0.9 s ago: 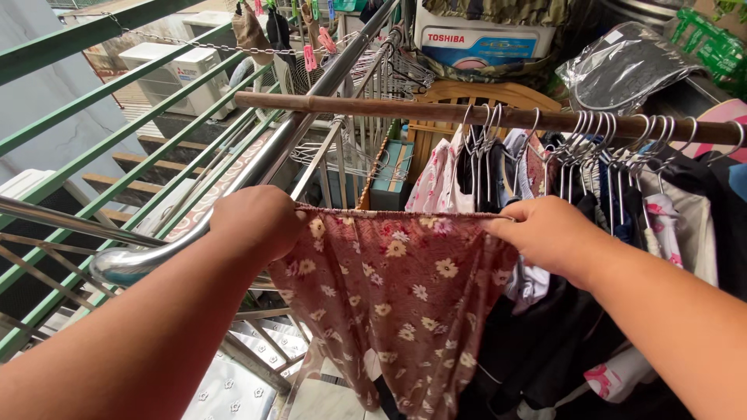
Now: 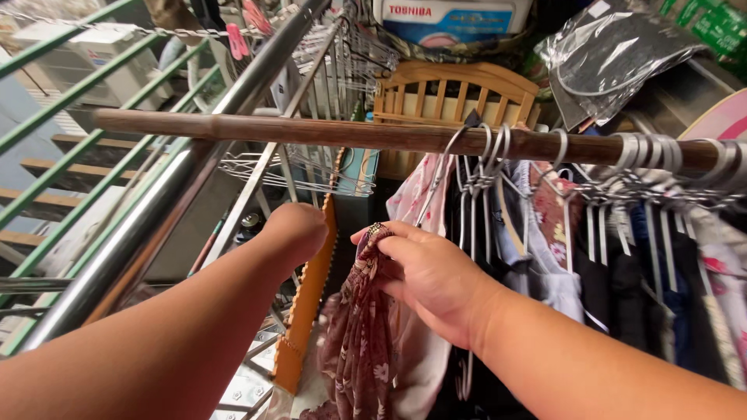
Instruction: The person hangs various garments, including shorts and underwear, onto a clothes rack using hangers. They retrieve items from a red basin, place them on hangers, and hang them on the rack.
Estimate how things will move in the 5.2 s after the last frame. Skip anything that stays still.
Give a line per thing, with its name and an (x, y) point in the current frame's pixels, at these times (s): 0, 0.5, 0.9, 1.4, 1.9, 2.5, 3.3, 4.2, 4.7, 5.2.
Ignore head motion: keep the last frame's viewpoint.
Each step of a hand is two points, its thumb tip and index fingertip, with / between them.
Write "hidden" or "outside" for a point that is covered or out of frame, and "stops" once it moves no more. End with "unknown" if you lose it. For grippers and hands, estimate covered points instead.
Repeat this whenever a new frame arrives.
maroon floral shorts: (356, 333) (370, 244) (358, 239) (357, 242) (364, 269) outside outside outside outside outside
silver wire hanger: hidden hidden (314, 189) (314, 185) (332, 211) (296, 355) (275, 357) (310, 411) (288, 400) (316, 345)
left hand: (316, 232)/(324, 225) (335, 196)/(326, 176) (313, 177)/(313, 176) (304, 169)/(303, 168) (324, 192)/(322, 185) (294, 336)/(301, 331) (219, 325)/(239, 352) (289, 378)/(298, 418) (288, 368)/(285, 379) (312, 357)/(298, 369)
right hand: (381, 246)/(360, 242) (374, 188)/(358, 189) (368, 183)/(353, 186) (371, 189)/(357, 190) (382, 221)/(367, 224) outside outside outside (572, 393)/(568, 395) (450, 349)/(453, 339)

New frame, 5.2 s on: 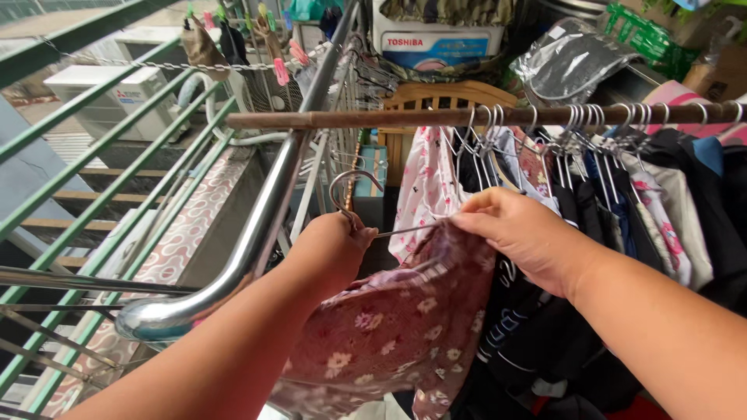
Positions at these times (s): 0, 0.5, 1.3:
maroon floral shorts: (391, 327) (332, 310) (403, 236)
silver wire hanger: (376, 236) (334, 190) (394, 155)
left hand: (375, 240)/(362, 255) (326, 203)/(313, 207) (396, 160)/(399, 161)
right hand: (465, 217)/(466, 217) (461, 225)/(460, 217) (490, 223)/(482, 221)

